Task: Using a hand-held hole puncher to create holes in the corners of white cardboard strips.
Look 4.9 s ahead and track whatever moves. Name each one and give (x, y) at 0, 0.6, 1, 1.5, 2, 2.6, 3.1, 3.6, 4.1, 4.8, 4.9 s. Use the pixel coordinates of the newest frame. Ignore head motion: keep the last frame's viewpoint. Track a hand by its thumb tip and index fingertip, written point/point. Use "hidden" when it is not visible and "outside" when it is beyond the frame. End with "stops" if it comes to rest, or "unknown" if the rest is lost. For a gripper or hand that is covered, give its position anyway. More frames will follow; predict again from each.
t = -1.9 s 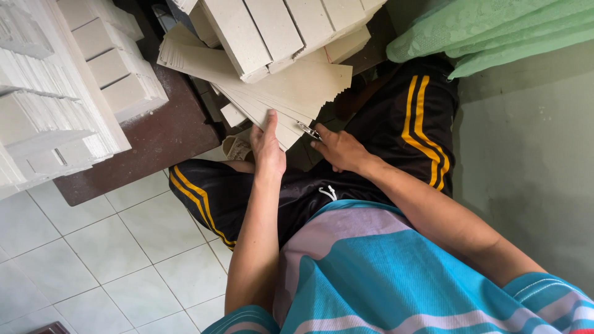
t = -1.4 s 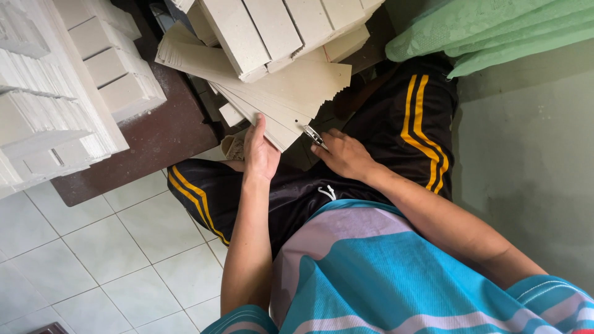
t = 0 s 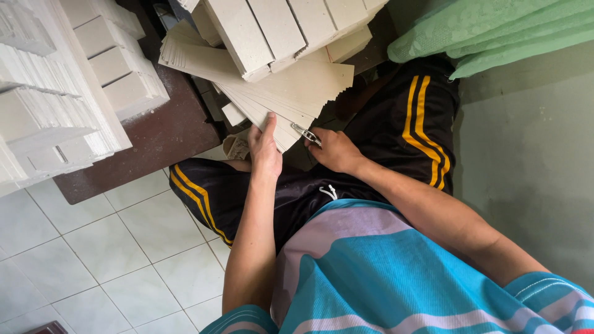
left hand: (272, 116)/(269, 113) (273, 113)/(267, 112) (275, 114)/(269, 114) (268, 109)/(268, 104) (273, 112)/(269, 111) (274, 113)/(271, 113) (266, 108)/(267, 105) (273, 113)/(273, 114) (253, 105)/(265, 101) (266, 117)/(269, 111) (264, 119)/(266, 113)
right hand: (309, 148)/(311, 146) (309, 150)/(321, 152) (303, 153)/(311, 159) (304, 152)/(305, 149) (314, 145)/(315, 133) (302, 152)/(314, 159) (301, 157)/(302, 154) (310, 149)/(312, 141) (319, 146)/(320, 146) (316, 148)/(326, 153) (315, 149)/(326, 155)

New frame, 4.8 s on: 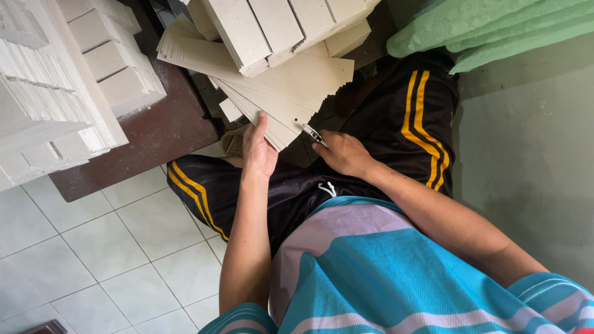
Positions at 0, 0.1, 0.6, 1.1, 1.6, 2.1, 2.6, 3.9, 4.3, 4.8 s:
metal hand-held hole puncher: (313, 135) (312, 135) (314, 140) (313, 140) (306, 141) (303, 138) (306, 133) (310, 142) (301, 139) (303, 138)
right hand: (315, 145)/(325, 149) (314, 146)/(325, 151) (314, 151)/(324, 154) (314, 153)/(322, 154) (307, 153)/(315, 156) (298, 153)/(303, 151) (311, 146)/(316, 139) (310, 152)/(318, 156) (303, 149)/(311, 155) (303, 151)/(304, 150)

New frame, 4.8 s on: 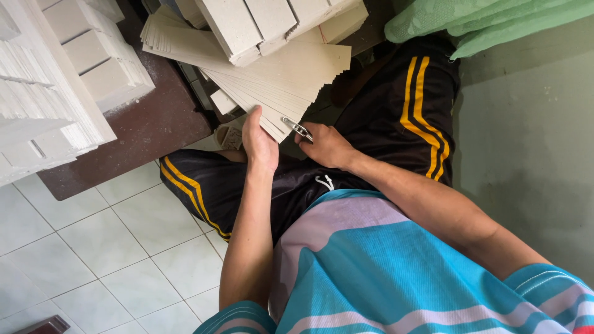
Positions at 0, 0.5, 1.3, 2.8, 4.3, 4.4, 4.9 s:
metal hand-held hole puncher: (299, 130) (304, 124) (297, 134) (318, 132) (305, 140) (302, 138) (298, 133)
right hand: (299, 143)/(300, 143) (308, 138)/(310, 132) (296, 146)/(303, 148) (317, 145)/(321, 138) (306, 149)/(318, 157) (303, 147)/(314, 156) (296, 149)/(298, 147)

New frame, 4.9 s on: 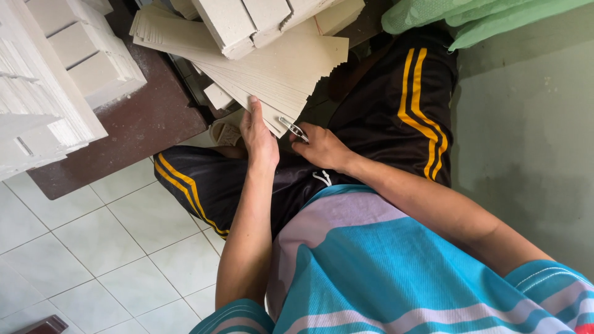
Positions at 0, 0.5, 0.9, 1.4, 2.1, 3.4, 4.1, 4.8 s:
metal hand-held hole puncher: (294, 129) (299, 123) (306, 130) (292, 133) (293, 135) (300, 129) (352, 24) (300, 110)
bunch of white cardboard strips: (245, 65) (245, 65) (246, 65) (245, 64) (245, 64) (246, 65) (243, 65) (216, 74)
left hand: (253, 98)/(255, 91) (259, 102)/(259, 100) (260, 100)/(260, 99) (260, 99)/(261, 95) (250, 103)/(259, 98) (256, 95)/(263, 90) (263, 88)/(265, 87) (268, 104)/(248, 93)
right hand: (292, 145)/(294, 143) (305, 135)/(311, 126) (304, 141)/(317, 140) (295, 146)/(309, 148) (296, 144)/(308, 147) (302, 138)/(304, 125) (337, 29)/(330, 46) (282, 118)/(286, 129)

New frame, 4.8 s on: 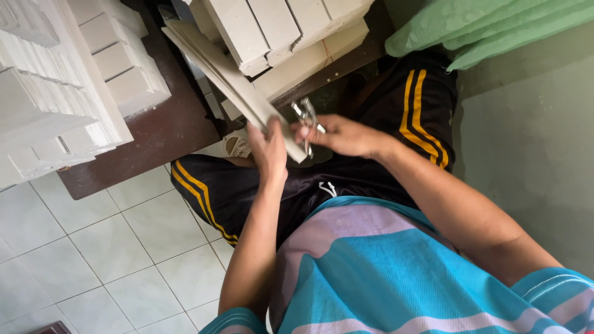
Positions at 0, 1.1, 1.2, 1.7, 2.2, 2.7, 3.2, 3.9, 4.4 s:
metal hand-held hole puncher: (307, 121) (388, 114) (399, 112) (416, 94) (411, 89) (411, 91) (410, 91) (400, 98) (260, 165)
bunch of white cardboard strips: (234, 88) (169, 90) (171, 84) (185, 69) (182, 76) (86, 63) (115, 91) (165, 96) (208, 157)
left hand: (279, 116)/(262, 106) (177, 136)/(161, 122) (182, 133)/(164, 118) (188, 112)/(166, 99) (183, 104)/(171, 101) (154, 109)/(138, 99) (166, 117)/(147, 112) (180, 134)/(165, 124) (211, 165)/(210, 149)
right hand: (291, 127)/(294, 138) (377, 121)/(373, 114) (387, 119)/(382, 110) (402, 98)/(396, 94) (397, 93)/(391, 92) (396, 94)/(391, 94) (395, 94)/(391, 94) (385, 102)/(385, 98) (269, 143)/(271, 136)

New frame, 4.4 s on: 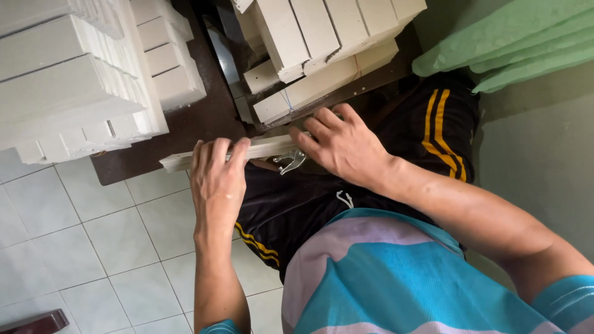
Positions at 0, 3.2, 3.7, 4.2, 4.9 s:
metal hand-held hole puncher: (292, 161) (418, 116) (422, 113) stops
left hand: (242, 159)/(244, 144) outside unknown
right hand: (303, 141)/(305, 135) (421, 121)/(427, 111) (423, 117)/(430, 110) stops

